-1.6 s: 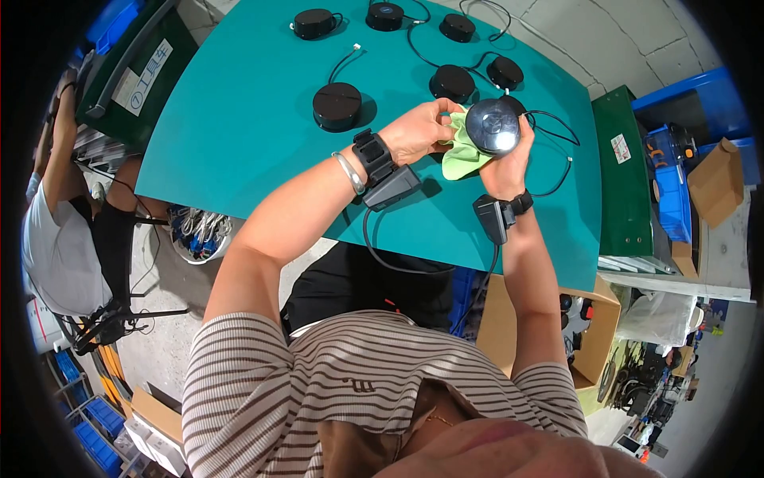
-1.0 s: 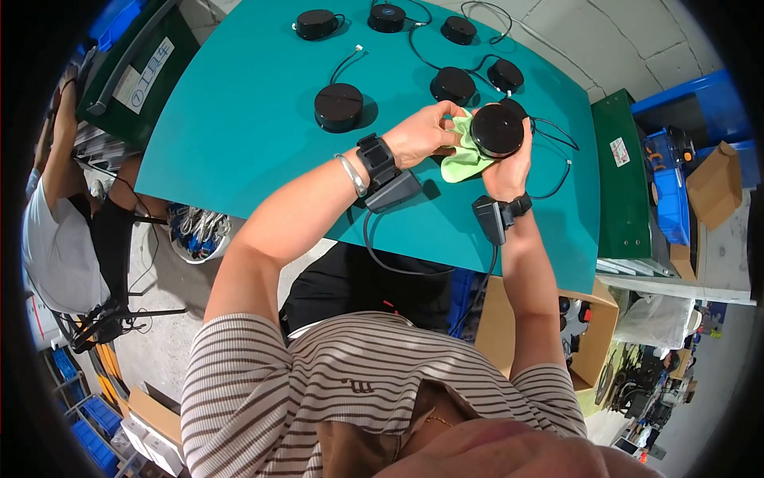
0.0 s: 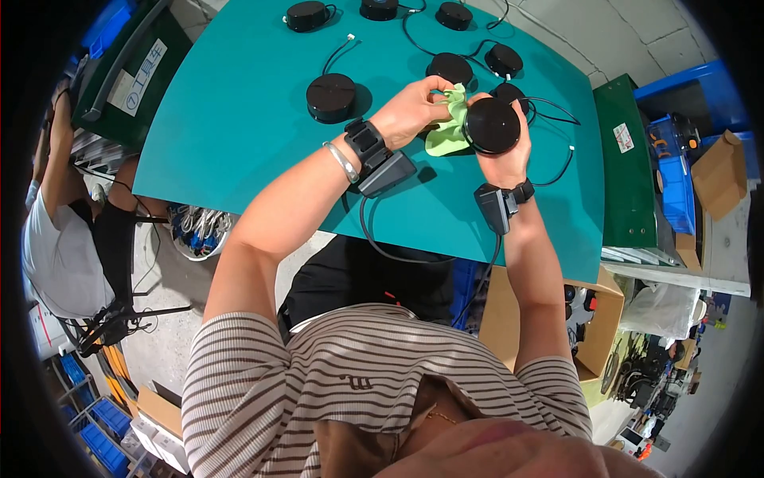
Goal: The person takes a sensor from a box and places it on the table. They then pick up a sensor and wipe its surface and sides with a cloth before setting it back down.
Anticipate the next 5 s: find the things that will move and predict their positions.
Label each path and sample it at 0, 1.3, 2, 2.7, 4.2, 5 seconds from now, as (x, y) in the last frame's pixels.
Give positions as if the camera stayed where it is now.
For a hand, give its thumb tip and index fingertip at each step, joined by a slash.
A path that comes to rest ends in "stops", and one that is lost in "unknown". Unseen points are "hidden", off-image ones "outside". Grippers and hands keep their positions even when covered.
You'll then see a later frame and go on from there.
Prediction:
round black sensor with cable: (492, 125) (489, 125) (484, 133) (471, 138) (471, 139) (461, 140)
light green cloth: (449, 128) (452, 131) (458, 126) (462, 113) (457, 108) (460, 105)
left hand: (452, 114)/(460, 96) (475, 117)/(465, 109) (476, 121)/(460, 106) (475, 116)/(465, 103) (467, 114)/(460, 107) (461, 116)/(455, 106)
right hand: (519, 105)/(480, 99) (522, 104)/(485, 97) (514, 102)/(475, 98) (506, 104)/(469, 101) (499, 108)/(476, 104) (485, 108)/(467, 102)

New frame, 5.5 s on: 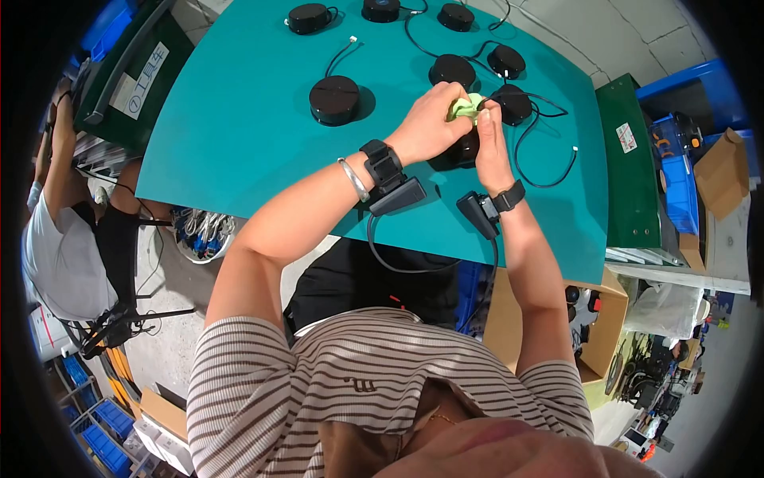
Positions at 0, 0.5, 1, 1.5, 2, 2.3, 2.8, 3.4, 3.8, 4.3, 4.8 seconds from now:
round black sensor with cable: (463, 142) (463, 139) (465, 133) (475, 133) (479, 131) (482, 136) (490, 135) (493, 138) (490, 141) (493, 133) (495, 132)
light green cloth: (466, 108) (459, 103) (448, 103) (467, 101) (464, 105) (479, 100) (481, 104) (467, 131) (467, 128) stops
left hand: (469, 118)/(459, 106) (467, 114)/(457, 106) (457, 103)/(449, 95) (473, 103)/(471, 104) (474, 117)/(477, 110) (486, 130)/(493, 116) (477, 127)/(500, 118) (473, 129)/(489, 108) (473, 142)/(491, 116) (475, 136)/(482, 104) (474, 136)/(474, 103)
right hand: (486, 111)/(473, 105) (487, 111)/(474, 105) (490, 107)/(477, 103) (504, 107)/(487, 102) (505, 108)/(489, 104) (512, 109)/(490, 103) (526, 109)/(491, 96) (525, 111)/(494, 98) (525, 111)/(493, 98) (529, 112)/(496, 99) (535, 112)/(502, 100)

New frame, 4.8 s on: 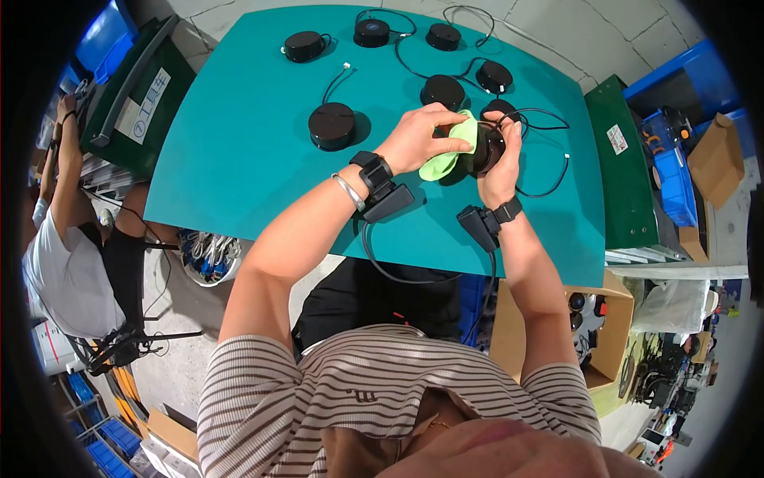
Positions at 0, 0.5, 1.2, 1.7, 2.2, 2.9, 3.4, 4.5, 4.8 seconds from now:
round black sensor with cable: (485, 147) (473, 146) (467, 145) (473, 145) (476, 145) (474, 126) hidden hidden hidden
light green cloth: (454, 143) (452, 137) (448, 127) (458, 132) (459, 134) (458, 123) (464, 128) (454, 124) (457, 123)
left hand: (464, 153)/(464, 120) (462, 143)/(459, 120) (456, 131)/(456, 113) (469, 146)/(465, 112) (468, 171)/(478, 118) (452, 108)/(460, 81) (461, 130)/(467, 102) (461, 122)/(449, 94) (466, 128)/(454, 97)
right hand: (522, 124)/(489, 116) (512, 120)/(468, 116) (505, 121)/(460, 119) (509, 122)/(470, 113) (504, 121)/(464, 113) (487, 118)/(472, 105) (478, 126)/(467, 107) (460, 135)/(457, 112) (471, 125)/(449, 116)

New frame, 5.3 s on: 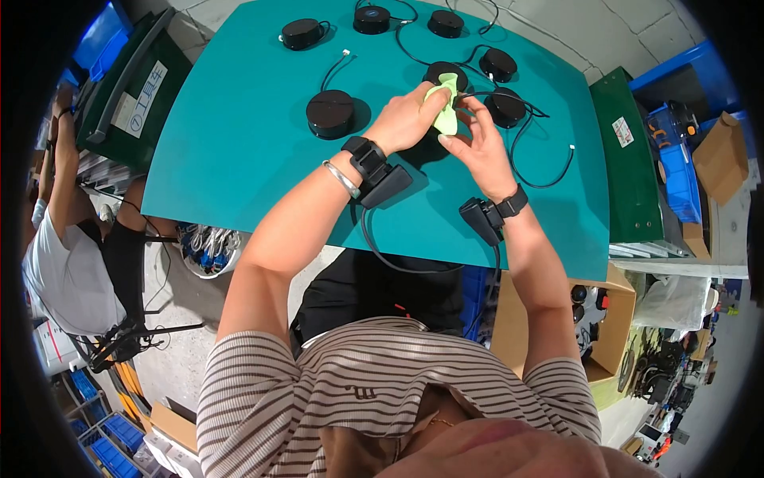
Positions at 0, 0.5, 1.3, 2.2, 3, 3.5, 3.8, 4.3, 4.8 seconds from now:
round black sensor with cable: (449, 119) (450, 118) hidden (440, 124) (440, 123) (439, 125) (435, 125) (442, 127) (433, 125)
left hand: (445, 93)/(436, 97) (450, 91)/(442, 89) (464, 111)/(453, 82) (452, 94)/(438, 97) (451, 89)/(436, 83) (454, 93)/(441, 96) (448, 88)/(444, 103) (458, 101)/(441, 95) (446, 87)/(451, 101)
right hand: (442, 138)/(456, 97) (438, 139)/(459, 91) (468, 120)/(457, 100) (441, 142)/(458, 92) (440, 136)/(451, 93) (442, 141)/(461, 90) (442, 147)/(455, 92) (451, 133)/(456, 92) (439, 148)/(455, 91)

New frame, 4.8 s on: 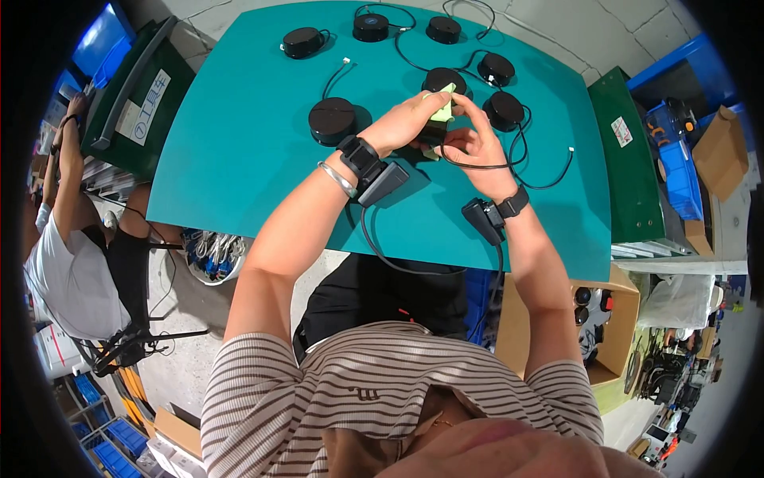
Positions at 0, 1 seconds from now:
left hand: (444, 93)/(450, 106) (459, 110)/(443, 95)
right hand: (439, 153)/(453, 97) (451, 137)/(456, 96)

